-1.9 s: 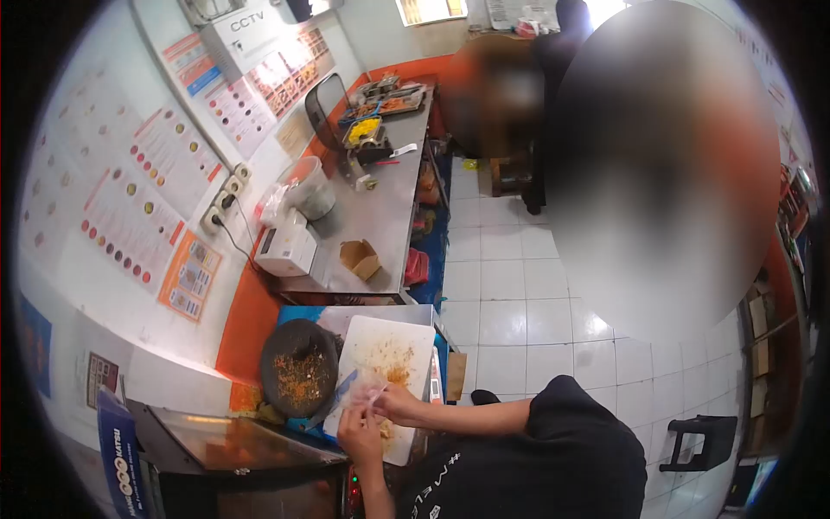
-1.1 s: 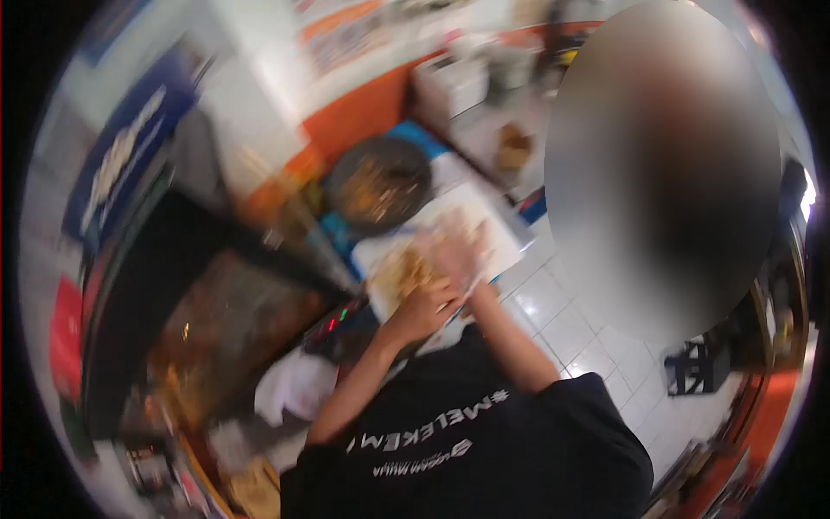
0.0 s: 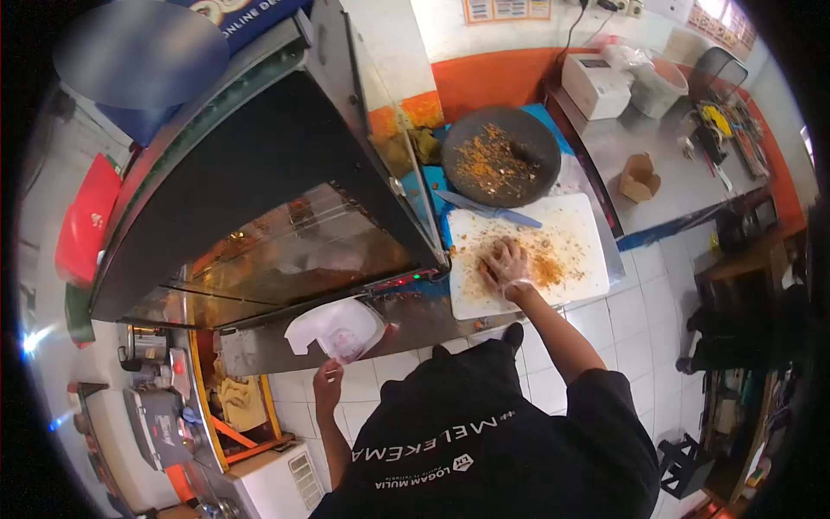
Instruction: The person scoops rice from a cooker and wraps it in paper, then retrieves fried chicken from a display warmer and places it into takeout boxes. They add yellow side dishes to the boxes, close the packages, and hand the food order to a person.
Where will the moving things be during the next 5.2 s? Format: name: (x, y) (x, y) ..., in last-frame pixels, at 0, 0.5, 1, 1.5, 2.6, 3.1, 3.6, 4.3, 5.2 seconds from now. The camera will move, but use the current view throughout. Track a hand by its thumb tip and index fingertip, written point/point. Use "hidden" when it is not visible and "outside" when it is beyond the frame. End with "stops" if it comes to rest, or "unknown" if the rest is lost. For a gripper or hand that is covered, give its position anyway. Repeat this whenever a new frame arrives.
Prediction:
chopped fried chicken pieces: (495, 269) (500, 255) (547, 223) (666, 154) (509, 250) (513, 229) (643, 168) (640, 176) (640, 176)
left hand: (341, 368)/(336, 360) (331, 365)/(320, 357) (330, 369)/(318, 360) (355, 389)/(345, 384) (437, 437)/(425, 435) (408, 453)/(398, 448) (455, 442)/(447, 438) (543, 453)/(536, 452) (508, 442)/(505, 442)
right hand: (486, 273)/(488, 257) (493, 263)/(495, 245) (544, 213)/(546, 212) (662, 149)/(664, 146) (501, 261)/(496, 237) (504, 219)/(507, 219) (639, 162)/(644, 161) (545, 242)/(539, 239) (598, 178)/(595, 177)

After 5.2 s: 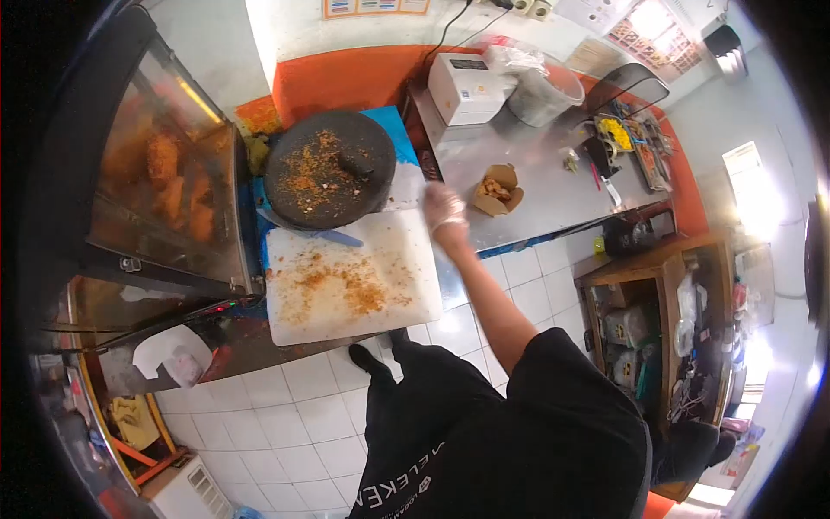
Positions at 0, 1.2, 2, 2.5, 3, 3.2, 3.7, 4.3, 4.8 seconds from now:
translucent plastic bowl: hidden hidden hidden hidden (338, 433) (316, 424) (193, 442) (83, 407) (91, 409)
sliding glass warmer door: hidden hidden hidden hidden hidden (76, 383) (70, 346) (84, 325) (84, 325)
left hand: (359, 460)/(358, 459) (354, 398)/(356, 403) outside outside (195, 479)/(192, 476) (77, 383)/(73, 387) (56, 350)/(56, 349) (84, 419)/(79, 401) (90, 420)/(87, 403)
right hand: (427, 198)/(424, 196) (505, 285)/(505, 289) (364, 301)/(367, 306) (359, 298)/(360, 306) (357, 431)/(360, 424) (332, 433)/(341, 419) (202, 459)/(208, 438) (69, 397)/(63, 383) (41, 297)/(38, 273)

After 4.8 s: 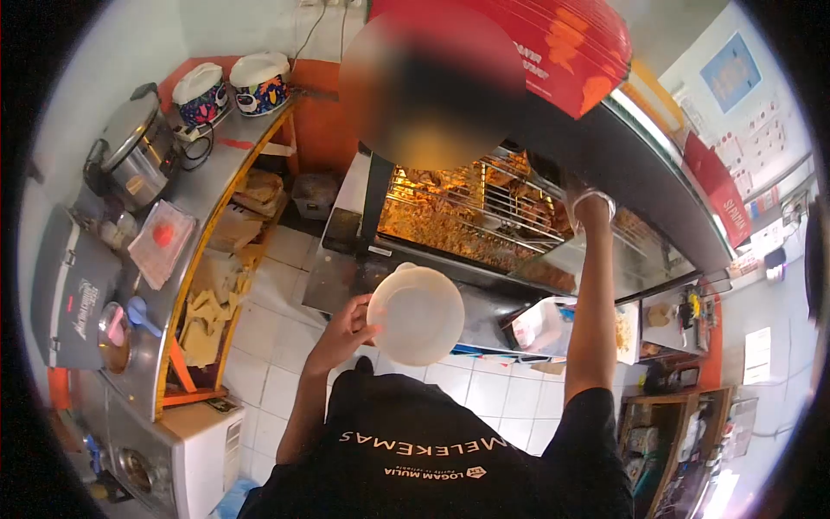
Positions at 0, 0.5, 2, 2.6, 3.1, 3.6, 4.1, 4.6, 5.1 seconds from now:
translucent plastic bowl: (416, 315) (429, 317) (530, 246) (522, 243) (510, 262) (502, 261) (509, 293) (590, 390) (580, 397)
small crispy fried bits: hidden hidden hidden (530, 229) (504, 263) (498, 263) (503, 300) (587, 391) (579, 401)
left hand: (380, 328)/(375, 298) (395, 322)/(394, 297) (500, 231)/(506, 212) (485, 225)/(494, 210) (477, 253)/(483, 233) (468, 253)/(474, 233) (485, 277)/(493, 259) (585, 382)/(591, 369) (571, 402)/(570, 388)
right hand: (562, 169)/(573, 153) (537, 166)/(545, 147) (536, 179)/(532, 169) (513, 244)/(512, 222) (531, 163)/(531, 153) (544, 188)/(546, 169) (533, 311)/(540, 272) (623, 409)/(639, 389) (590, 499)/(587, 498)

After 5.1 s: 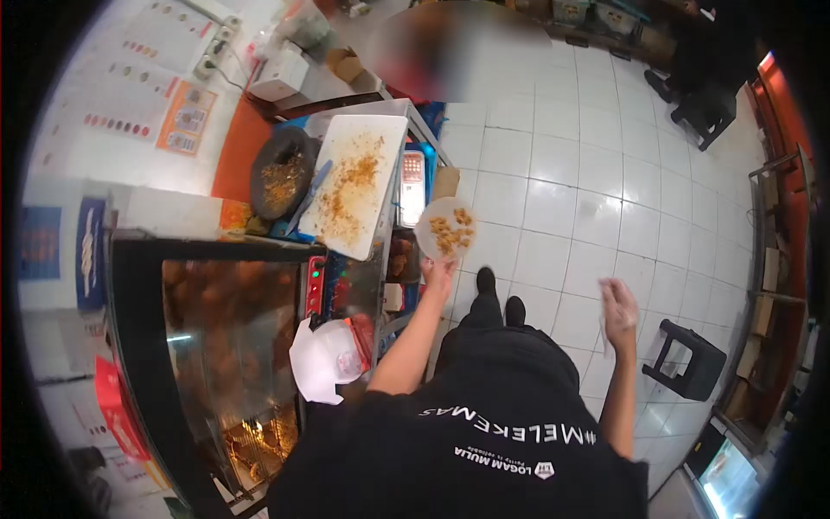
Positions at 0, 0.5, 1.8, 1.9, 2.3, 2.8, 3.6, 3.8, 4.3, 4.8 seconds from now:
translucent plastic bowl: (446, 230) hidden (439, 221) (451, 230) (356, 358) (296, 379) (298, 414) (321, 341) (464, 161) hidden
sliding glass warmer door: (233, 331) (233, 331) (233, 331) (233, 331) (233, 331) (233, 331) (233, 331) (233, 331) (198, 335) (182, 390)
small crispy fried bits: (451, 232) hidden (448, 232) (465, 239) (373, 338) (344, 335) (341, 340) stops
left hand: (447, 257)/(431, 250) (394, 245)/(395, 235) (431, 242)/(424, 241) (439, 253)/(432, 250) (368, 389)/(352, 390) (326, 385)/(294, 392) (305, 443)/(300, 432) (281, 424)/(268, 420) (198, 332)/(166, 338) (191, 432)/(191, 453)
right hand: (606, 292)/(605, 287) (595, 341)/(594, 345) (578, 238)/(578, 240) (564, 226)/(562, 226) (545, 231)/(530, 231) (431, 328)/(415, 327) (305, 404)/(305, 385) (324, 329)/(325, 319) (479, 161)/(481, 157) (419, 162)/(420, 161)

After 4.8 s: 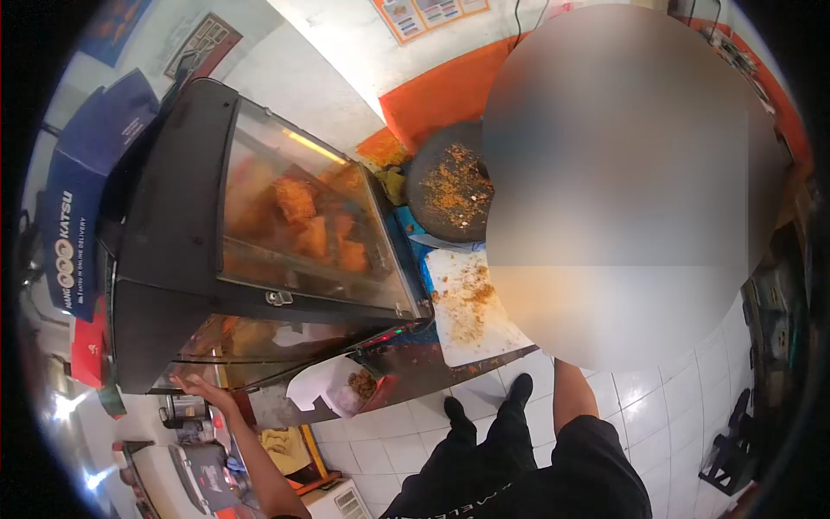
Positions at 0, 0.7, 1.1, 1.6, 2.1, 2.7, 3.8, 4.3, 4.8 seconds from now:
plastic jar of orange sauce: hidden hidden hidden hidden hidden hidden hidden (398, 357) (398, 427)
left hand: (190, 376)/(175, 375) (254, 392)/(255, 391) (484, 342)/(472, 299) (468, 319)/(445, 285) (414, 429)/(409, 419) (439, 472)/(439, 466) (407, 405)/(396, 398) (402, 356)/(395, 346) (406, 425)/(386, 421)
right hand: (552, 313)/(553, 307) (479, 370)/(468, 363) (476, 279)/(482, 260) (486, 397)/(499, 369) (443, 391)/(438, 377) (432, 429)/(423, 410) (427, 341)/(420, 332) (422, 348)/(416, 338) (417, 342)/(414, 332)

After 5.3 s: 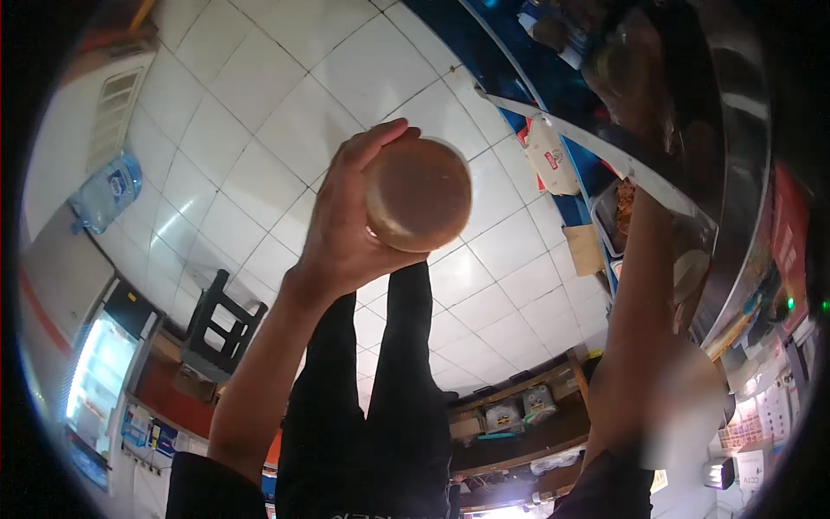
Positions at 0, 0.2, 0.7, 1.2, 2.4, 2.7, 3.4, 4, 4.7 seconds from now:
plastic jar of orange sauce: (416, 197) (443, 281) hidden outside (713, 450) (703, 430) (698, 417) (710, 419) (720, 402)
round translucent jar lid: (419, 192) (440, 233) outside (628, 505) (694, 398) (701, 378) stops
left hand: (436, 240)/(404, 128) (461, 324)/(423, 174) unknown
right hand: (646, 136)/(661, 133) (624, 219)/(641, 215) unknown

